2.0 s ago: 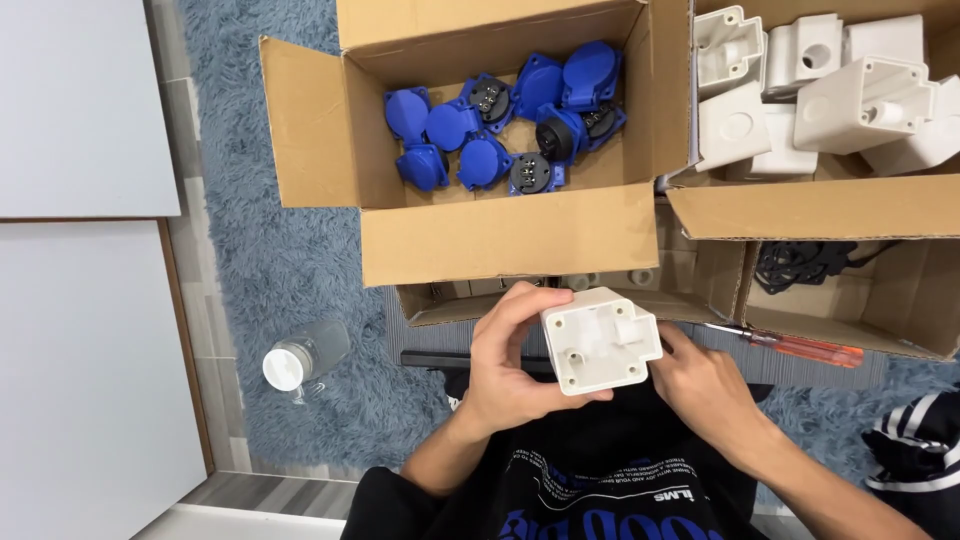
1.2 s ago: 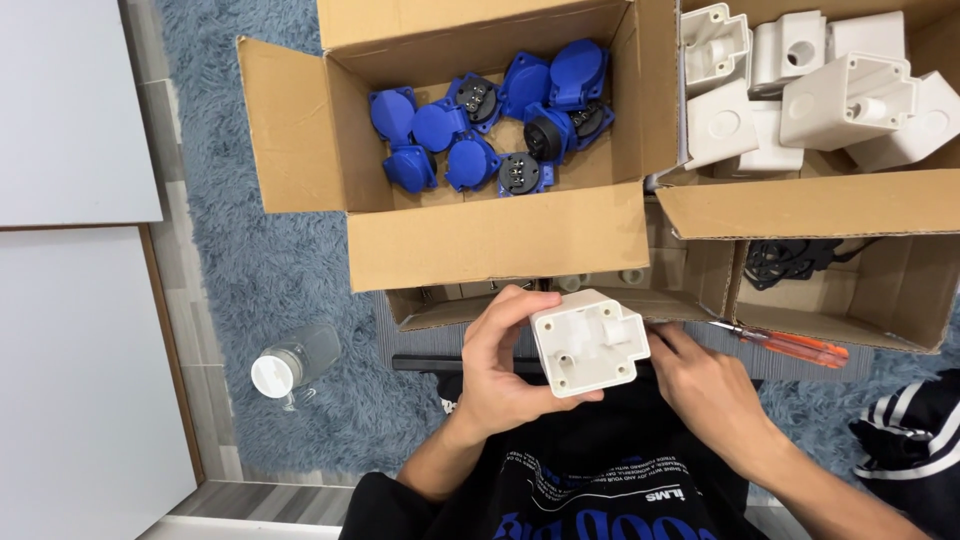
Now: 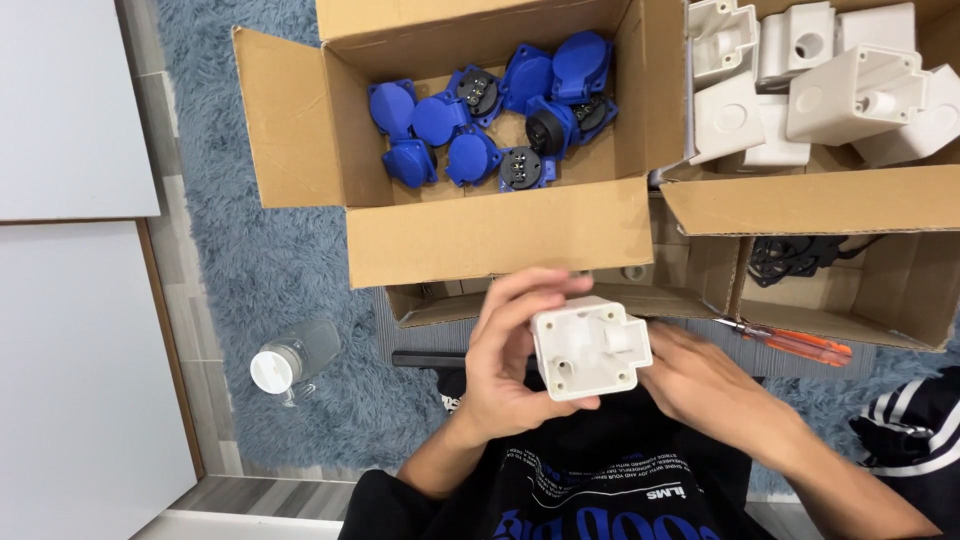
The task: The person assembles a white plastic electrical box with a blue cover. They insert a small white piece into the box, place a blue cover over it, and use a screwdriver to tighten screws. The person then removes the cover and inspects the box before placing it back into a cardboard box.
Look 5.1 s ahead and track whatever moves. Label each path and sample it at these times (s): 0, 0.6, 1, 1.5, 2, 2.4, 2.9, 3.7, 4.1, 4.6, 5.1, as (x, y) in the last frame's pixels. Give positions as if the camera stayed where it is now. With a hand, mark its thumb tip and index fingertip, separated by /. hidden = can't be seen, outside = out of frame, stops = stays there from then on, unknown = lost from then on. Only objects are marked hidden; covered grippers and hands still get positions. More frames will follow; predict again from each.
left hand: (592, 408)/(561, 300) (578, 407)/(575, 302) (611, 412)/(583, 302) (619, 406)/(593, 297) (626, 405)/(600, 298) (622, 408)/(600, 296) (628, 415)/(604, 299) (627, 411)/(601, 299) (626, 420)/(598, 306) (619, 420)/(597, 303) (622, 418)/(595, 299)
right hand: (639, 368)/(629, 357) (615, 384)/(606, 371) (604, 382)/(594, 369) (609, 374)/(599, 363) (613, 382)/(604, 366) (610, 385)/(598, 366) (615, 382)/(609, 364) (613, 387)/(602, 372) (607, 391)/(596, 365) (614, 390)/(605, 375) (605, 383)/(598, 365)

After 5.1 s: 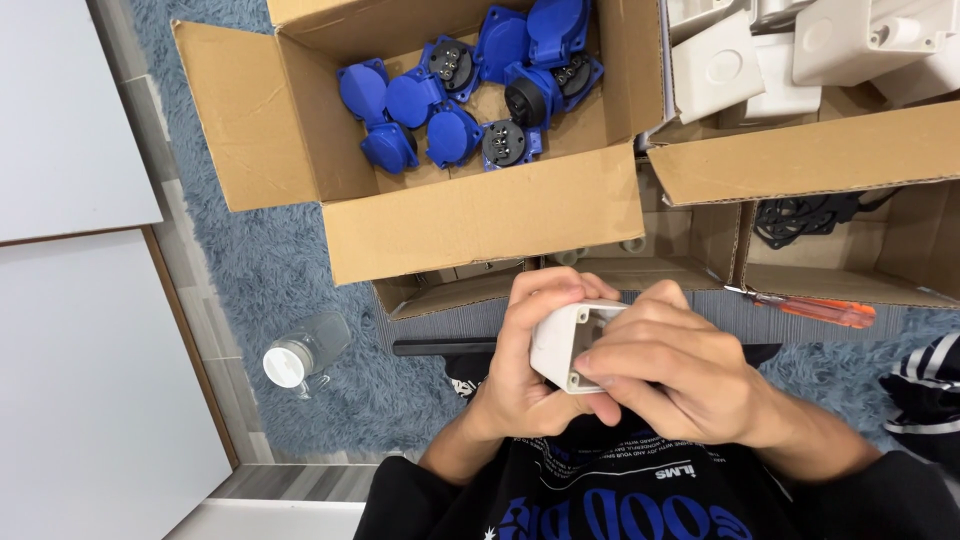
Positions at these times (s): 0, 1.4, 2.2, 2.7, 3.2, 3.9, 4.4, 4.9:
white plastic electrical box: (578, 345) (583, 336) (586, 335) (585, 330) (590, 327) (590, 337) (585, 330) (583, 329)
left hand: (610, 420)/(575, 294) (616, 402)/(583, 289) (615, 394)/(585, 287) (611, 384)/(581, 285) (617, 385)/(588, 283) (612, 406)/(579, 292) (614, 391)/(580, 289) (612, 387)/(576, 287)
right hand: (595, 380)/(586, 362) (595, 374)/(583, 361) (592, 368)/(583, 357) (593, 370)/(581, 359) (598, 366)/(586, 359) (612, 368)/(604, 356) (594, 372)/(585, 356) (588, 375)/(578, 362)

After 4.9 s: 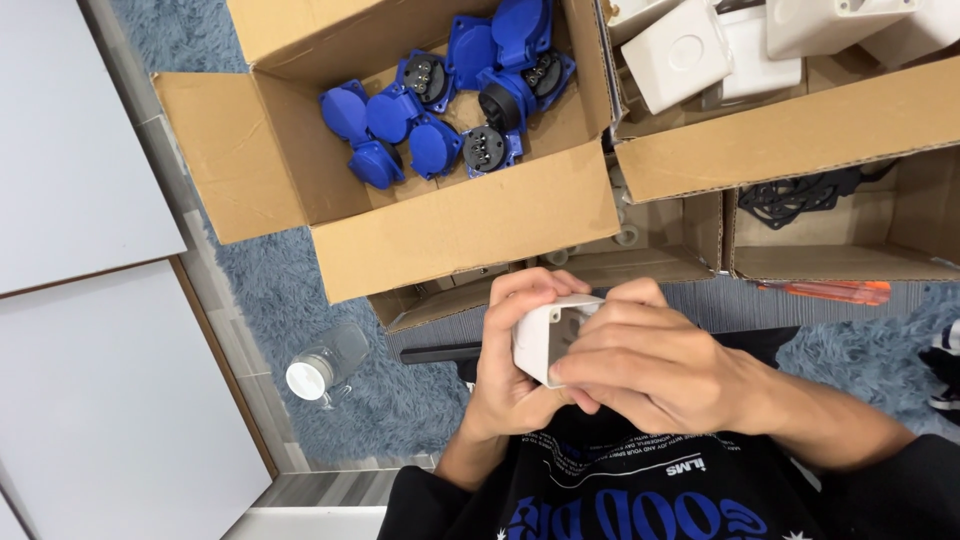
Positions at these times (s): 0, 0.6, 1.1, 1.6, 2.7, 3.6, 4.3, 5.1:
white plastic electrical box: (558, 339) (556, 332) (560, 354) (583, 352) (587, 353) (592, 356) stops
left hand: (590, 396)/(549, 298) (588, 387)/(547, 292) (609, 403)/(526, 333) (605, 428)/(558, 304) (628, 361)/(581, 314) (639, 356)/(588, 315) (645, 363)/(593, 323) (643, 361)/(596, 323)
right hand: (570, 383)/(559, 371) (573, 374)/(558, 366) (647, 331)/(647, 316) (650, 332)/(642, 316) (609, 335)/(598, 324) (616, 341)/(602, 325) (622, 348)/(607, 332) (624, 353)/(610, 339)

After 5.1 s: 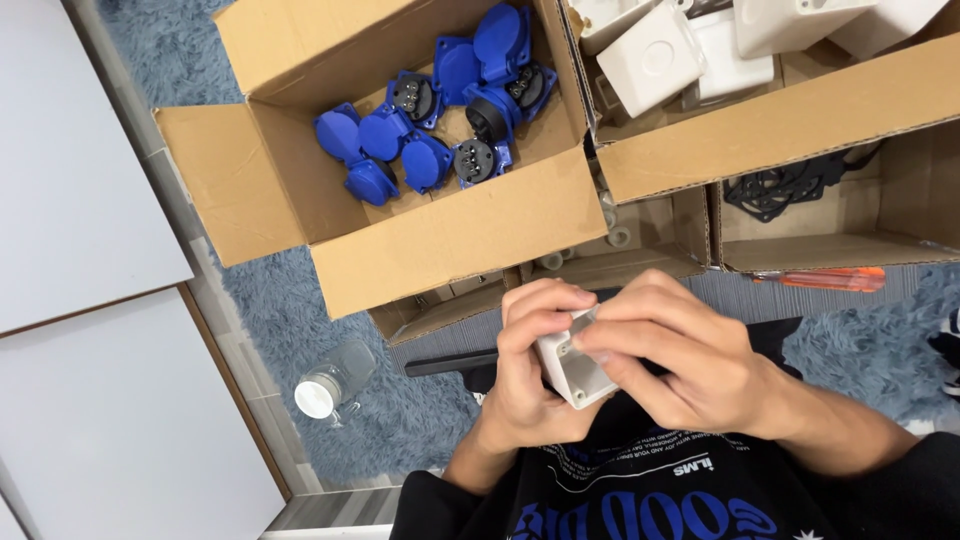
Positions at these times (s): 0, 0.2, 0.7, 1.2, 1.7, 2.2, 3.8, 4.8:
white plastic electrical box: (578, 360) (576, 360) (575, 349) (575, 349) (571, 344) (554, 329) outside outside
left hand: (619, 359)/(566, 323) (618, 357)/(565, 322) (610, 345)/(566, 315) (609, 346)/(574, 312) (618, 357)/(578, 317) (629, 410)/(593, 299) (701, 460)/(726, 468) (705, 427)/(718, 396)
right hand: (596, 352)/(582, 338) (591, 343)/(582, 327) (595, 347)/(580, 329) (598, 350)/(583, 331) (604, 342)/(588, 334) (681, 331)/(672, 327) (621, 348)/(620, 340) outside

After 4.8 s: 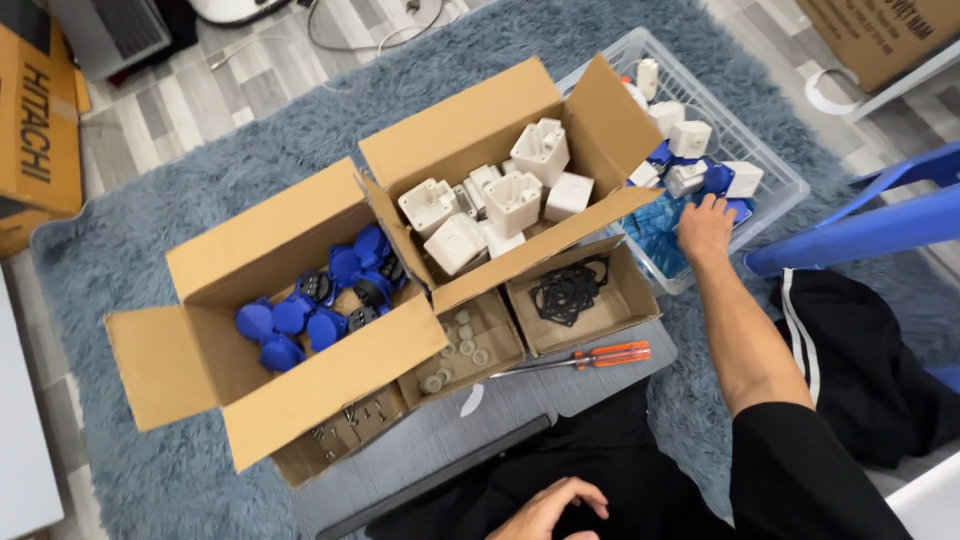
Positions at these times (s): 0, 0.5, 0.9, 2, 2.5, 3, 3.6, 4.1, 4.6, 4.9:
white box with blue cover: (726, 213) (741, 196) (675, 339) (460, 426) (455, 420) (453, 419) (453, 429) (462, 423) (450, 417) (444, 415)
left hand: (599, 533)/(604, 502) (583, 525)/(585, 493) (543, 493)/(527, 469) (451, 441)/(453, 423) (465, 435)/(443, 427) (461, 431)/(448, 416) (446, 441)/(444, 438) (449, 435)/(450, 427) (445, 425)/(448, 414) (455, 425)/(444, 406)
right hand: (686, 226)/(691, 213) (754, 201)/(755, 173) (721, 302)/(689, 297) (470, 445)/(451, 399) (468, 442)/(455, 396) (465, 437)/(453, 393) (474, 439)/(468, 399) (480, 427)/(470, 389) (471, 422)/(457, 384) (470, 420)/(455, 382)

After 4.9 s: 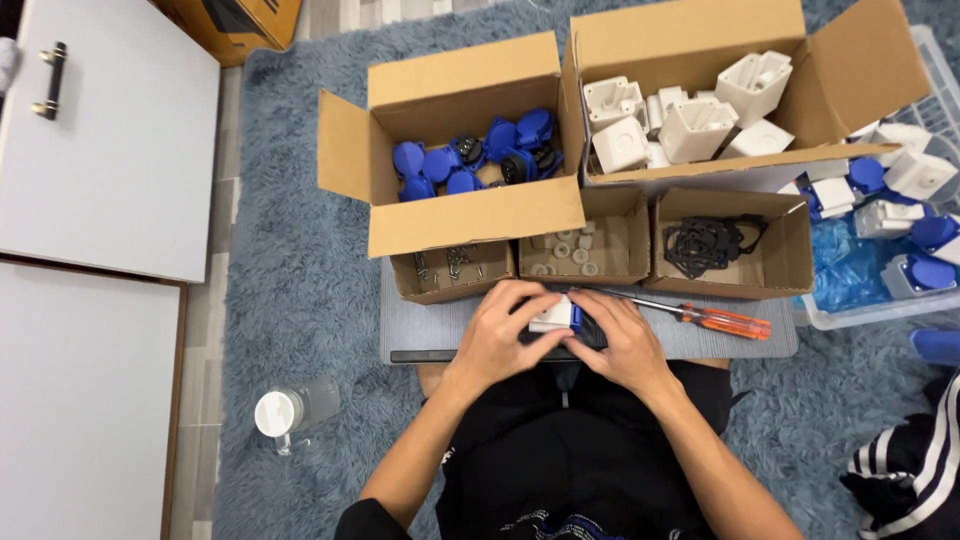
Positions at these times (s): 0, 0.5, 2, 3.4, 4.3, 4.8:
white box with blue cover: (555, 314) (560, 319) (552, 319) (557, 333) stops
orange-handled screwdriver: (698, 316) (698, 316) (698, 316) (719, 368) stops
small black object: (593, 334) (593, 334) (635, 338) (715, 350) stops
left hand: (562, 326)/(562, 303) (550, 323)/(556, 317) (552, 286)/(555, 275) (582, 353)/(572, 319) stops
right hand: (565, 338)/(570, 296) (564, 341)/(571, 300) (636, 353)/(642, 333) (760, 376)/(759, 361) (740, 387)/(738, 358) (738, 388)/(741, 367)

